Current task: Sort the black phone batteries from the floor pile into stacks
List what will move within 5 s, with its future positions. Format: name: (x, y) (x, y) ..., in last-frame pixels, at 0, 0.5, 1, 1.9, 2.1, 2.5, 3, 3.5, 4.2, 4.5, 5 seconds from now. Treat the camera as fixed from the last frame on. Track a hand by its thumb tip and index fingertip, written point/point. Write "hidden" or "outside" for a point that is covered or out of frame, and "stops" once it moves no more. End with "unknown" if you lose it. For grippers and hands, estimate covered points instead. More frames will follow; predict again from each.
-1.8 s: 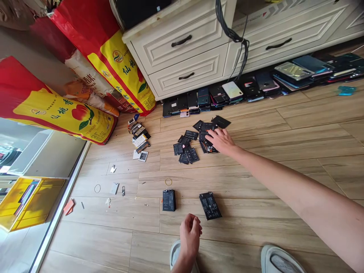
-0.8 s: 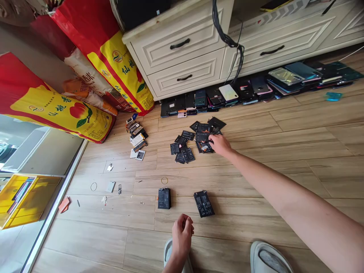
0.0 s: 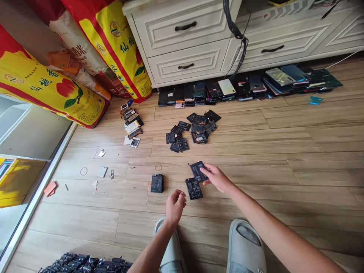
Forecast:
black phone battery with white print: (199, 171) (196, 196) (198, 203) (196, 191) (195, 190) (195, 189) (196, 193) stops
glossy black phone battery: (183, 144) (183, 144) (183, 144) (183, 144) (183, 144) (183, 144) (183, 144) (181, 144) (178, 172) (182, 173) (183, 179)
left hand: (186, 191)/(185, 197) (192, 196)/(192, 198) (194, 202)/(196, 203) (192, 191)/(191, 191) (191, 189)/(190, 190) (189, 188)/(188, 188) (181, 187)/(181, 191) (176, 191)/(177, 194) (171, 173)/(174, 179) (178, 178)/(180, 181) (183, 180)/(182, 187)
right hand: (199, 168)/(197, 168) (196, 193)/(194, 193) (198, 198)/(195, 200) (200, 189)/(199, 188) (200, 188)/(198, 187) (199, 186)/(199, 186) (191, 158)/(190, 156) (179, 148)/(184, 140) (185, 173)/(177, 172) (187, 173)/(186, 173) (185, 180)/(196, 187)

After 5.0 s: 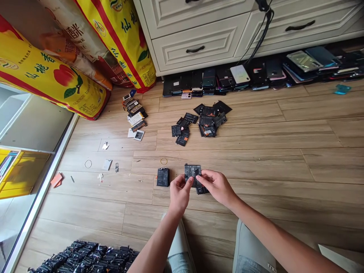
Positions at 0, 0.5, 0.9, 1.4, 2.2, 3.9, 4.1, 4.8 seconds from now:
glossy black phone battery: (193, 174) (194, 177) (196, 178) (193, 181) (202, 190) (202, 182) stops
left hand: (194, 176)/(192, 183) (195, 179)/(194, 184) (198, 179)/(196, 187) (194, 178)/(198, 175) (204, 187)/(201, 191) (185, 164)/(185, 170) (184, 146)/(177, 142) (181, 144)/(180, 142)
right hand: (196, 176)/(208, 183) (197, 177)/(206, 185) (199, 178)/(210, 185) (199, 179)/(201, 187) (203, 185)/(206, 190) (266, 220)/(263, 225) unknown

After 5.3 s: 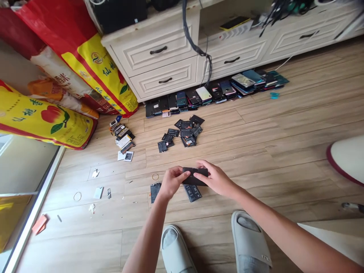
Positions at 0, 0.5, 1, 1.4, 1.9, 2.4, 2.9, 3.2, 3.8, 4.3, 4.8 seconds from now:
glossy black phone battery: (193, 192) (193, 192) (193, 192) (193, 192) (193, 192) (193, 192) (193, 192) (193, 192) (186, 187) hidden hidden
black phone battery with orange tab: (195, 177) (196, 189) (199, 188) (198, 193) (187, 199) (164, 194) (154, 191) (155, 190) stops
stack of black phone batteries: (193, 193) (193, 193) (193, 193) (193, 193) (193, 193) (193, 193) (193, 193) (193, 193) (186, 187) hidden hidden
left hand: (189, 171)/(185, 177) (183, 181)/(183, 184) (187, 183)/(187, 187) (190, 184)/(188, 188) (188, 190)/(188, 191) (170, 195)/(166, 195) (159, 195)/(152, 194) (160, 194)/(153, 195) (162, 192)/(154, 192) stops
right hand: (196, 173)/(195, 167) (200, 186)/(195, 182) (203, 185)/(201, 183) (200, 186)/(198, 184) (190, 202)/(186, 196) (198, 197)/(198, 198) (200, 198)/(200, 201) (201, 198)/(201, 201) (186, 191)/(184, 173) (188, 192)/(185, 180) (195, 185)/(193, 175)

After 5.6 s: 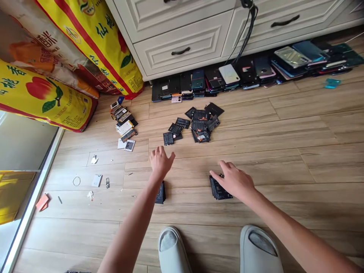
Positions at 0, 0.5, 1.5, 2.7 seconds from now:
squarish black phone battery: (168, 139) (168, 136) (213, 191) (216, 189)
left hand: (172, 154)/(162, 148) (172, 139)/(170, 135) (209, 195)/(204, 191) (203, 195)/(209, 195)
right hand: (213, 171)/(218, 167) (234, 180)/(234, 182) (219, 191)/(229, 198) (221, 185)/(229, 193)

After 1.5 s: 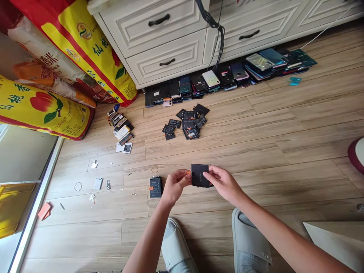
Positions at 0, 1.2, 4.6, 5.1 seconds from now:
squarish black phone battery: (200, 175) (203, 174) (154, 187) (169, 183)
left hand: (193, 175)/(192, 175) (191, 178)/(196, 178) (152, 184)/(150, 185) (169, 179)/(168, 179)

